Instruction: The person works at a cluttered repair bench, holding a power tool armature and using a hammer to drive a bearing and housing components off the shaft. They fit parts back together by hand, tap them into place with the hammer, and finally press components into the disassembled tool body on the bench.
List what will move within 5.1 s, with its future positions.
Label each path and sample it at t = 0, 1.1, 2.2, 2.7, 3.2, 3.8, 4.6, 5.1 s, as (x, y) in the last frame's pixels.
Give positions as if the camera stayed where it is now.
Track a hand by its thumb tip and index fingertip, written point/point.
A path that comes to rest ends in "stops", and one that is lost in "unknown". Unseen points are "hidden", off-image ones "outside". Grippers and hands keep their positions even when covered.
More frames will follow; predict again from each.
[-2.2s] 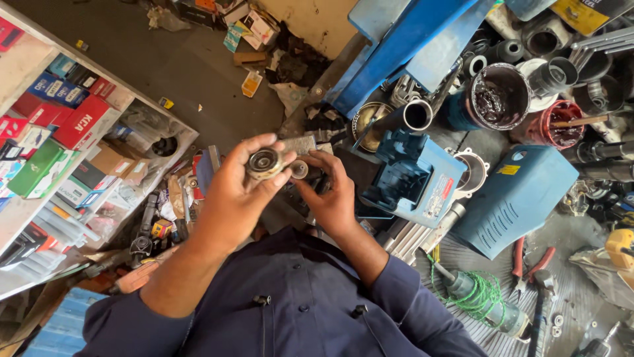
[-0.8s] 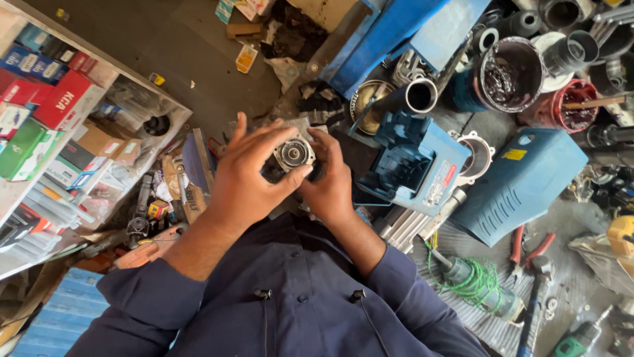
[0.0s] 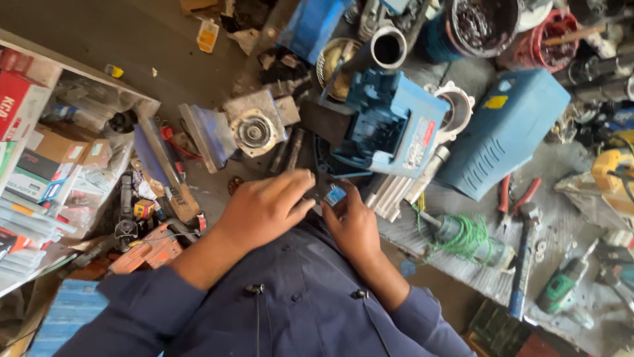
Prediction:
cylindrical steel driver punch: hidden hidden hidden hidden (403, 211) (410, 240) (239, 153) (245, 121)
hammer with blue and black handle: (524, 256) (524, 256) (524, 256) (524, 256) (524, 256) (524, 256) (529, 231) outside
left hand: (308, 206)/(306, 184) (259, 148)/(231, 92) (254, 151)/(222, 87) (260, 160)/(229, 97) (265, 161)/(225, 102) (378, 236)/(382, 208) (268, 166)/(262, 140) (252, 139)/(248, 110)
right hand: (325, 206)/(340, 185) (290, 151)/(294, 125) (270, 128)/(262, 106) (316, 212)/(319, 196) (395, 225)/(410, 214) (412, 257)/(409, 249) (504, 223)/(531, 230) outside

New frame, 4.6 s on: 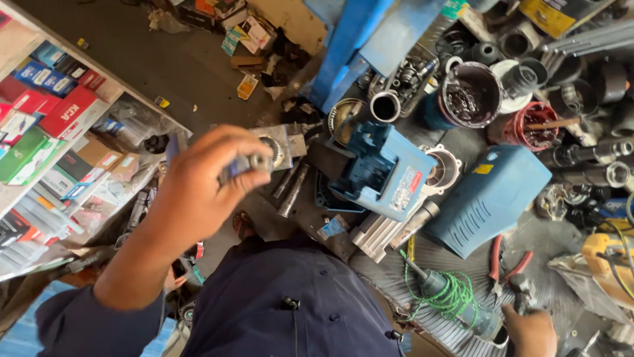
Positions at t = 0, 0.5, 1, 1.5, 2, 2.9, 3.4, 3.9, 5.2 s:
cylindrical steel driver punch: (248, 165) (258, 144) (265, 153) (289, 146) (282, 141) (289, 139) (281, 128) hidden (296, 146)
hammer with blue and black handle: (523, 309) outside (407, 207) (328, 150) (379, 136) (589, 183) (342, 129) (309, 170) (305, 171)
left hand: (269, 181)/(268, 158) (261, 159)/(263, 135) (281, 166)/(280, 144) (306, 144)/(289, 148) (299, 137)/(290, 139) (300, 137)/(293, 144) (296, 126)/(291, 133) (297, 157)/(291, 144) (303, 149)/(298, 140)
right hand: (497, 296)/(526, 310) outside/(633, 308) (407, 234)/(407, 232) (337, 182)/(350, 154) (365, 174)/(365, 155) (585, 140)/(517, 137) (363, 153)/(364, 151) (329, 201)/(341, 183) (324, 195)/(336, 179)

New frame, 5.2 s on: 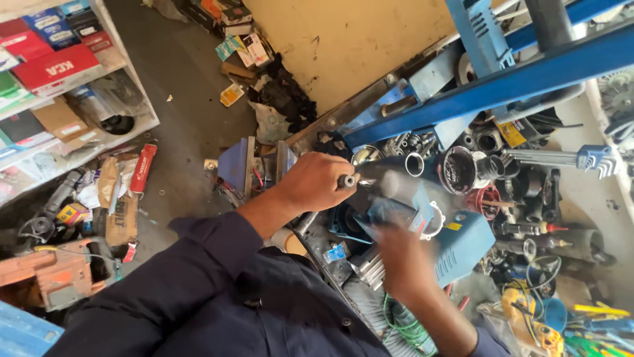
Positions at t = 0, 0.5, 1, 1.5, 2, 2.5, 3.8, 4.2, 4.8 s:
cylindrical steel driver punch: (348, 181) (345, 173) (343, 180) (335, 170) (342, 178) (343, 173) (335, 217) (295, 229) (294, 204)
hammer with blue and black handle: (392, 210) (429, 202) (555, 225) (435, 206) (406, 220) (485, 219) (410, 299) (393, 305) (379, 298)
left hand: (355, 185)/(350, 177) (353, 183)/(351, 177) (353, 187)/(348, 179) (351, 170)/(334, 174) (360, 174)/(339, 177) (357, 171)/(341, 174) (362, 207)/(353, 212) (316, 231)/(305, 250) (317, 229)/(312, 194)
right hand: (388, 230)/(395, 218) (422, 235)/(424, 233) (486, 223)/(460, 221) (428, 228)/(426, 234) (404, 232)/(390, 232) (479, 216)/(441, 230) (387, 309)/(389, 315) (370, 316)/(376, 318) (360, 317)/(364, 309)

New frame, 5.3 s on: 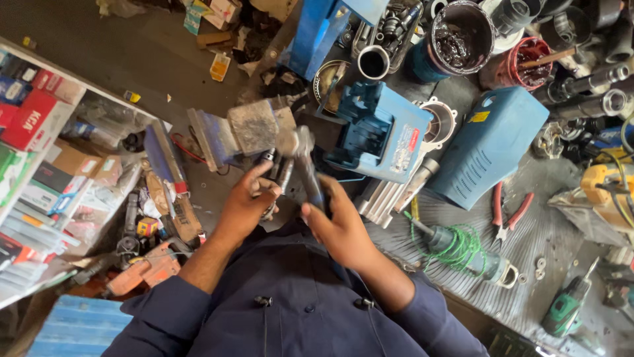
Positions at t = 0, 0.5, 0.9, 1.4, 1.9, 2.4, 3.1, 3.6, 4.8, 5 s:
square metal bearing housing: (267, 205) (242, 216) (230, 228) (275, 235) (283, 242) (346, 280) (536, 304) (510, 268) stops
round toothed bevel gear: hidden (232, 211) (216, 227) (263, 229) (273, 239) (340, 273) hidden hidden hidden hidden
hammer with blue and black handle: (309, 178) (300, 151) (301, 173) (287, 165) stops
teal angle grinder body with green cord: (470, 255) (470, 255) (470, 255) (470, 255) (470, 255) (470, 255) (475, 264) (453, 256) (472, 257) (468, 257)
yellow jigsaw power tool: (606, 200) (606, 200) (606, 200) (606, 200) (606, 200) (606, 200) (606, 200) (606, 200) (606, 200) (619, 200)
left hand: (283, 186)/(275, 158) (243, 210)/(254, 189) (232, 251)/(232, 186) (260, 255)/(270, 190) (272, 269)/(277, 184) (336, 307)/(364, 236) (495, 297)/(527, 260) (470, 286)/(490, 254) (493, 272)/(503, 258) (490, 272)/(499, 259)
right hand: (305, 208)/(307, 178) (292, 152)/(299, 141) (283, 218)/(287, 197) (281, 264)/(296, 238) (285, 257)/(293, 250) (353, 289)/(354, 293) (548, 314)/(545, 327) (528, 281)/(529, 281) outside outside

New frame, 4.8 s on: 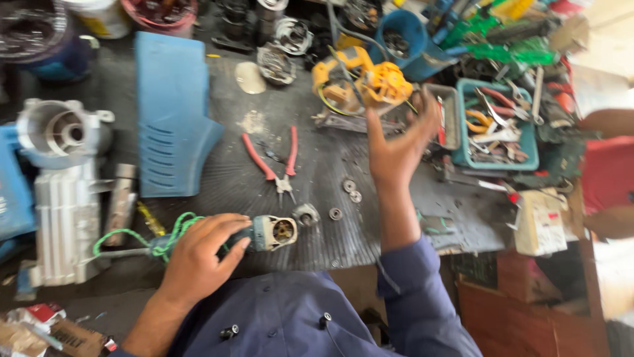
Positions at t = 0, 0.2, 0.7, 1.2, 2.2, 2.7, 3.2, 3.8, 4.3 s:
teal angle grinder body with green cord: (226, 238) (225, 239) (225, 241) (226, 236) (232, 216) (211, 231) (223, 222) stops
yellow jigsaw power tool: (362, 87) (357, 85) (354, 125) (355, 108) (360, 101) stops
left hand: (246, 242)/(244, 222) (245, 244)/(245, 224) (246, 242)/(247, 225) (256, 242)/(252, 215) (249, 234)/(239, 191) (196, 269)/(187, 245) (231, 248)/(222, 223) (273, 226)/(247, 191) (271, 235)/(253, 200)
right hand: (368, 111)/(428, 88) (360, 90)/(406, 51) (357, 160)/(387, 128) (365, 125)/(389, 88) (366, 118)/(396, 84) (369, 133)/(392, 97) unknown

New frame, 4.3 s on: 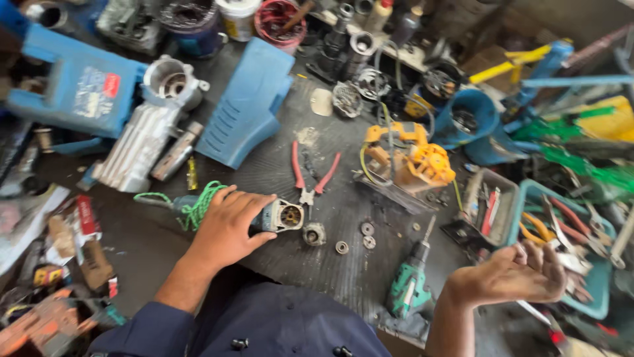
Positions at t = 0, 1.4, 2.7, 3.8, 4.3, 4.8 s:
left hand: (272, 237)/(272, 197) (275, 228)/(268, 184) stops
right hand: (505, 245)/(547, 256) (298, 219)/(297, 192) (296, 216)/(295, 189) (294, 218)/(294, 190) (297, 218)/(296, 190) (293, 235)/(290, 210)

